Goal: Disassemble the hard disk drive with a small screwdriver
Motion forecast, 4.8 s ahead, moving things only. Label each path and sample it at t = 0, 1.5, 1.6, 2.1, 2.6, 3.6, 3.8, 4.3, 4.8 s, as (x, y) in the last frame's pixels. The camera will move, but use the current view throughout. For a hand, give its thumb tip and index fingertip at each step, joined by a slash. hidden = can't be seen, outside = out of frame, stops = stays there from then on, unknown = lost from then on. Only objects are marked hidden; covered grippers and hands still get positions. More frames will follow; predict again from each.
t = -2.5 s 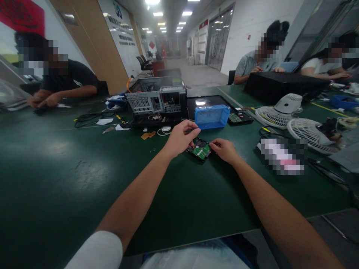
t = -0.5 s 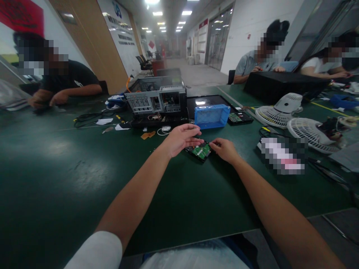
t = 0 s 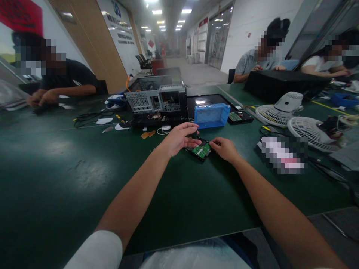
left hand: (197, 128)/(199, 126) (197, 128)/(197, 127) (196, 127)/(197, 126) (196, 126)/(197, 127) (196, 127)/(197, 126) (189, 124)/(190, 125) (191, 124)/(194, 125) (195, 125)/(194, 127) (194, 127)/(197, 127)

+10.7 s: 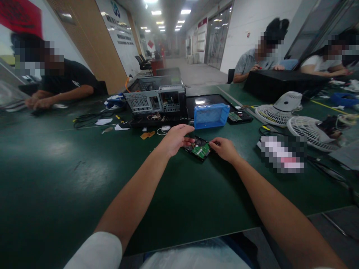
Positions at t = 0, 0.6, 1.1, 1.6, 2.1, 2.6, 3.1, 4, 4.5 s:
right hand: (210, 143)/(210, 145) (210, 143)/(211, 145) (210, 143)/(210, 145) (210, 143)/(210, 145) (211, 142)/(211, 145) (215, 138)/(214, 139) (212, 142)/(210, 141) (211, 143)/(208, 143) (210, 144)/(208, 142)

